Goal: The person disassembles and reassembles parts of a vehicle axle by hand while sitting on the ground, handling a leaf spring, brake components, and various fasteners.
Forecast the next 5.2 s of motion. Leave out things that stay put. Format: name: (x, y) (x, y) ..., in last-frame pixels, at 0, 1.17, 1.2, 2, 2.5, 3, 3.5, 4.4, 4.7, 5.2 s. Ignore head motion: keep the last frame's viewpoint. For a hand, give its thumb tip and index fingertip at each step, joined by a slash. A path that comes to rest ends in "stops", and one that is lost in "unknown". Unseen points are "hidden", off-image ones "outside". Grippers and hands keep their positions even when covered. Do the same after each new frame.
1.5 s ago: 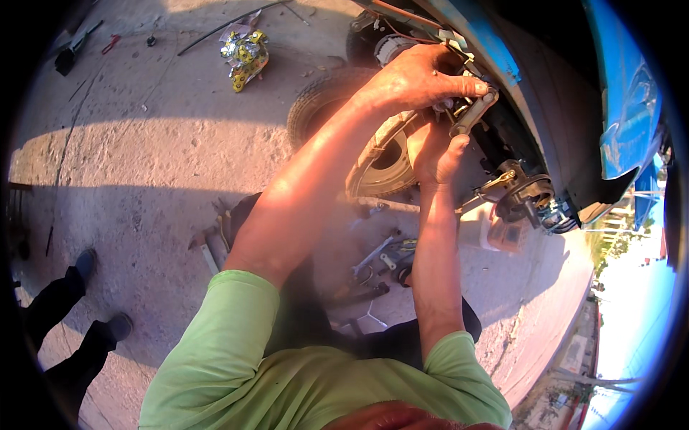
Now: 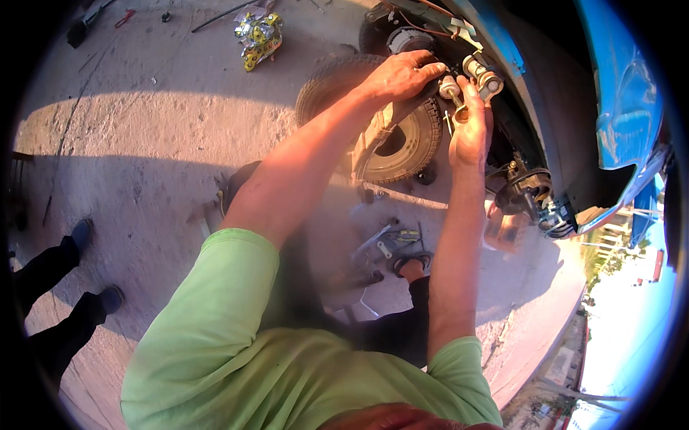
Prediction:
rusty curved leaf spring: (372, 137) (371, 133) (371, 132) (372, 128) (375, 112) (379, 138) (389, 133) (398, 149) (406, 155) (396, 137)
left hand: (442, 68)/(434, 64) (430, 60)/(430, 77) (431, 59)/(430, 77) (434, 59)/(432, 78) (432, 59)/(424, 75) (428, 62)/(437, 82) (431, 62)/(434, 79) (426, 58)/(437, 84) (434, 68)/(437, 91) (435, 66)/(432, 91)
right hand: (474, 87)/(469, 73) (467, 79)/(452, 68) (467, 80)/(452, 68) (456, 88)/(450, 70) (456, 84)/(449, 68) (459, 88)/(449, 70) (435, 127)/(445, 106) (379, 162)/(378, 157) (388, 177)/(387, 169) (462, 140)/(437, 117)

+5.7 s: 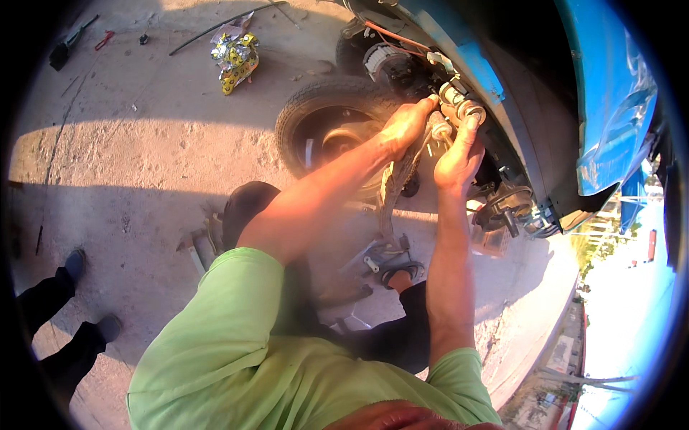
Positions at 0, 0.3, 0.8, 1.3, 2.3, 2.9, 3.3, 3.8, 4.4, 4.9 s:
rusty curved leaf spring: (398, 172) (393, 173) (383, 179) (393, 182) (386, 188) (380, 179) (381, 180) (380, 179) (408, 194) (374, 195)
metal spring shackle with bushings: (467, 118) (473, 121) (472, 125) (468, 117) (459, 128) (456, 133) (456, 134) (464, 127) stops
left hand: (433, 95)/(443, 114) (433, 97)/(436, 120) (427, 93)/(432, 119) (441, 101)/(449, 119) (424, 88)/(432, 110) (478, 117)/(447, 78) (475, 118)/(449, 80) (470, 114)/(444, 72) (473, 113)/(449, 69) (469, 112)/(450, 71)
right hand: (477, 118)/(452, 102) (480, 122)/(447, 105) (479, 124)/(442, 104) (471, 115)/(449, 102) (492, 103)/(452, 81) (506, 107)/(466, 87) (506, 109)/(464, 97) (462, 138)/(430, 99) (468, 140)/(412, 123) (462, 143)/(408, 108)

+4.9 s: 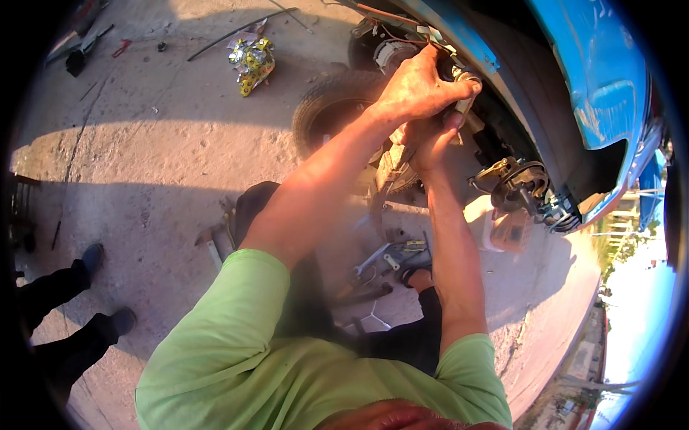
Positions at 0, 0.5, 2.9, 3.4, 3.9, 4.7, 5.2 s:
rusty curved leaf spring: (385, 172) (383, 172) (367, 179) stops
right hand: (469, 122)/(415, 93) (457, 114)/(407, 100) (359, 263)/(357, 268) (410, 272)/(404, 270) (400, 278)/(394, 279) (387, 301)/(385, 301) (387, 300)/(386, 300)

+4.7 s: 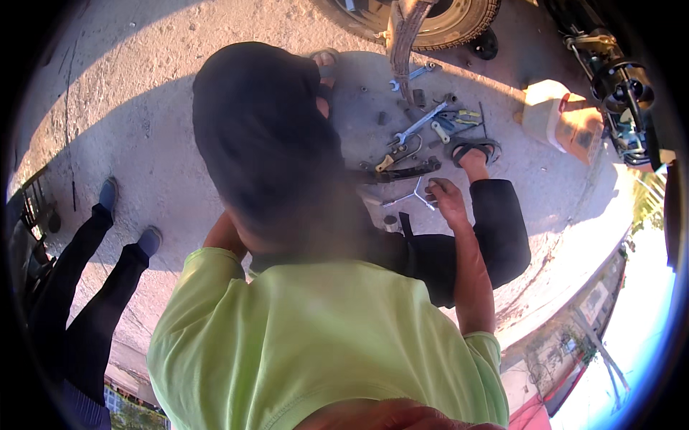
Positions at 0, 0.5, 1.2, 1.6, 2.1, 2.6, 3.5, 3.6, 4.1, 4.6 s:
left hand: (298, 141)/(291, 145) (282, 161)/(271, 166) (274, 169)/(267, 174) (264, 173)/(257, 179) (239, 196)/(232, 200) (244, 187)/(239, 190) (222, 200)/(223, 208) (220, 200)/(223, 208) (269, 75)/(272, 83) (276, 49)/(279, 57)
right hand: (433, 184)/(430, 183) (433, 182)/(432, 181) (447, 173)/(445, 170) (448, 172)/(447, 164) (477, 156)/(476, 135) (460, 153)/(457, 142) (362, 149)/(368, 149) (355, 148)/(360, 152) (354, 154)/(359, 161) (475, 103)/(482, 100)

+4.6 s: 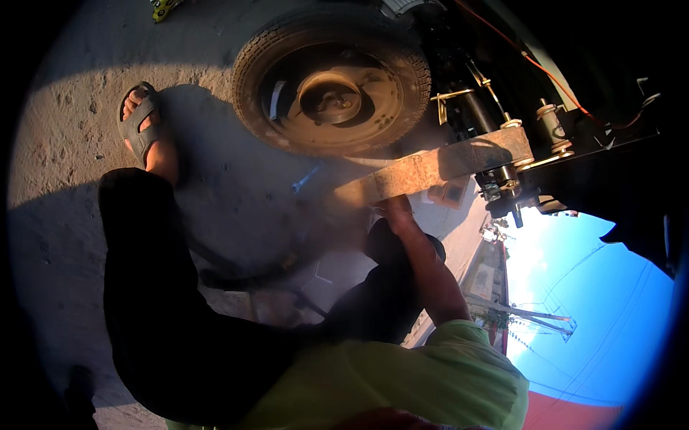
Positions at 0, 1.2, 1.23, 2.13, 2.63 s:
right hand: (374, 201)/(377, 194) (367, 161)/(360, 161) (365, 162)/(358, 163) (380, 168)/(376, 168) (345, 205)/(345, 200)

